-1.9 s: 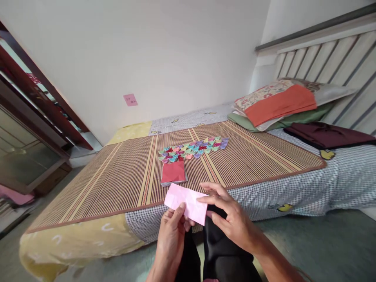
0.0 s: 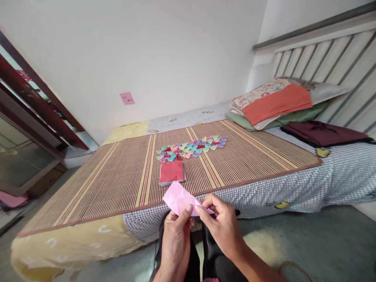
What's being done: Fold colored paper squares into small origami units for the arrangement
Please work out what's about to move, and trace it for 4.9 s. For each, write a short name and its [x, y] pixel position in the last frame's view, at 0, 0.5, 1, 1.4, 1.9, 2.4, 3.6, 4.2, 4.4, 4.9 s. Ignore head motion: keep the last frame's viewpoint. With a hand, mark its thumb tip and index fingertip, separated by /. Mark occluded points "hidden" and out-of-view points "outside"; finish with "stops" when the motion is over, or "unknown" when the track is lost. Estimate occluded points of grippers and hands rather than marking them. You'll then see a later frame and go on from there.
pink origami paper: [183, 201] [176, 202] [181, 204] [182, 203] [183, 208] [198, 208] [191, 209] [195, 210] [194, 211] [196, 213]
left hand: [193, 205]/[190, 205] [184, 203]/[179, 204] [192, 206]/[187, 206] [192, 208]/[188, 217] [192, 210]/[189, 220] [194, 212]/[195, 223] [194, 208]/[192, 204] [200, 213]/[197, 208] [200, 213]/[196, 207] [203, 215]/[198, 206]
right hand: [199, 204]/[204, 214] [210, 203]/[212, 212] [200, 210]/[211, 225] [196, 219]/[204, 234] [199, 223]/[204, 236] [204, 210]/[208, 216] [207, 216]/[207, 223] [210, 213]/[215, 223] [208, 212]/[214, 224] [208, 211]/[208, 209]

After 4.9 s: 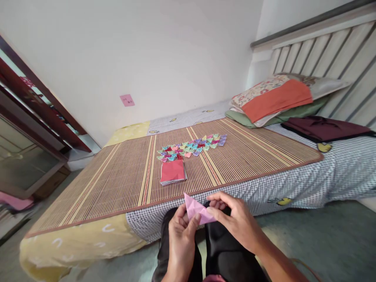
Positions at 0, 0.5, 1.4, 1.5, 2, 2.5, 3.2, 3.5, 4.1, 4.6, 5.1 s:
pink origami paper: [196, 210] [211, 205] [190, 211] [190, 212] [194, 228] [198, 230] [195, 224] [199, 222] [202, 214] [195, 219] [194, 216]
left hand: [203, 212]/[199, 203] [201, 213]/[206, 223] [193, 212]/[192, 210] [193, 213]/[193, 212] [196, 224]/[197, 229] [194, 224]/[197, 228] [195, 222]/[197, 224] [198, 223]/[197, 217] [193, 212]/[198, 202] [193, 214]/[192, 200] [190, 217]/[192, 203]
right hand: [208, 207]/[208, 206] [214, 196]/[219, 207] [207, 215]/[213, 225] [208, 215]/[214, 224] [193, 219]/[197, 228] [200, 215]/[202, 223] [208, 225]/[206, 228] [206, 224]/[202, 230] [203, 207]/[204, 216] [207, 210]/[197, 214] [206, 207]/[198, 213]

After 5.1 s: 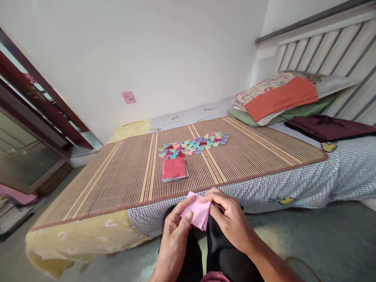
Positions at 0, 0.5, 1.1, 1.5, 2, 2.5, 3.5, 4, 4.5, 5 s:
pink origami paper: [197, 211] [192, 211] [199, 224] [204, 219] [196, 215] [183, 204] [181, 207] [183, 205] [186, 208] [186, 209]
left hand: [193, 212]/[195, 199] [194, 210]/[183, 192] [205, 217]/[199, 227] [202, 214]/[200, 215] [203, 218]/[201, 209] [187, 204]/[185, 196] [186, 207]/[178, 195] [188, 204]/[185, 204] [192, 205]/[193, 210] [180, 202]/[180, 210]
right hand: [208, 203]/[200, 209] [200, 204]/[206, 217] [198, 202]/[199, 212] [199, 196]/[202, 207] [196, 199]/[212, 212] [198, 203]/[204, 223] [191, 210]/[197, 223] [192, 206]/[195, 221] [196, 206]/[199, 222] [196, 206]/[200, 222]

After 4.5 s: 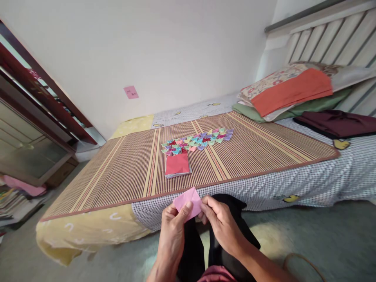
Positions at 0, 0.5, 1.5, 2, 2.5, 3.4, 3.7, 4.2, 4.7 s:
pink origami paper: [189, 204] [189, 205] [192, 199] [195, 205] [196, 206] [199, 215] [199, 216] [199, 219] [200, 220]
left hand: [195, 201]/[197, 206] [183, 199]/[183, 206] [197, 205]/[192, 199] [194, 202]/[195, 210] [190, 198]/[195, 195] [193, 199]/[202, 210] [200, 209]/[198, 215] [203, 209]/[196, 221] [203, 212]/[195, 226]
right hand: [199, 202]/[202, 218] [199, 202]/[204, 218] [202, 200]/[205, 215] [200, 197]/[204, 206] [204, 191]/[201, 197] [203, 207]/[202, 215] [207, 204]/[211, 214] [207, 205]/[213, 216] [204, 205]/[209, 215]

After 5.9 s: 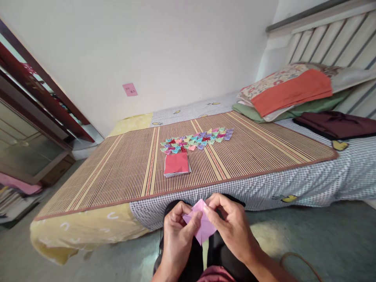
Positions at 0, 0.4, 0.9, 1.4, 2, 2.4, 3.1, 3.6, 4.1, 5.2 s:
pink origami paper: [201, 222] [201, 222] [204, 221] [198, 216] [197, 217] [201, 223] [202, 226] [208, 217] [204, 220] [207, 205]
left hand: [201, 210]/[191, 223] [200, 210]/[189, 205] [204, 215]/[198, 216] [200, 208]/[197, 215] [197, 207]/[193, 217] [207, 215]/[197, 228] [209, 218]/[200, 232] [198, 210]/[200, 222] [206, 216]/[198, 218] [209, 211]/[207, 215]
right hand: [205, 205]/[213, 218] [205, 205]/[213, 216] [206, 206]/[214, 215] [200, 210]/[212, 220] [211, 200]/[218, 216] [199, 206]/[206, 220] [199, 206]/[205, 220] [206, 200]/[210, 212] [200, 210]/[207, 217] [206, 205]/[209, 211]

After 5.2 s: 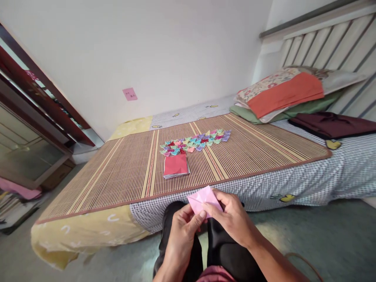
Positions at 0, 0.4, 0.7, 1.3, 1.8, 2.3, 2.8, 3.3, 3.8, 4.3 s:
pink origami paper: [204, 204] [203, 212] [203, 209] [200, 205] [197, 205] [199, 205] [200, 206] [201, 209] [203, 212] [196, 204]
left hand: [206, 209]/[205, 213] [206, 214]/[198, 220] [204, 211]/[199, 213] [204, 208]/[201, 213] [202, 206]/[200, 211] [206, 208]/[203, 212] [208, 209]/[204, 213] [209, 212]/[205, 218] [211, 215]/[207, 222] [200, 205]/[199, 211]
right hand: [204, 203]/[206, 210] [206, 212]/[217, 218] [208, 208]/[215, 216] [202, 203]/[211, 212] [206, 199]/[206, 200] [207, 200]/[208, 206] [206, 199]/[206, 200] [206, 206]/[208, 211] [205, 206]/[214, 217] [205, 205]/[207, 214]

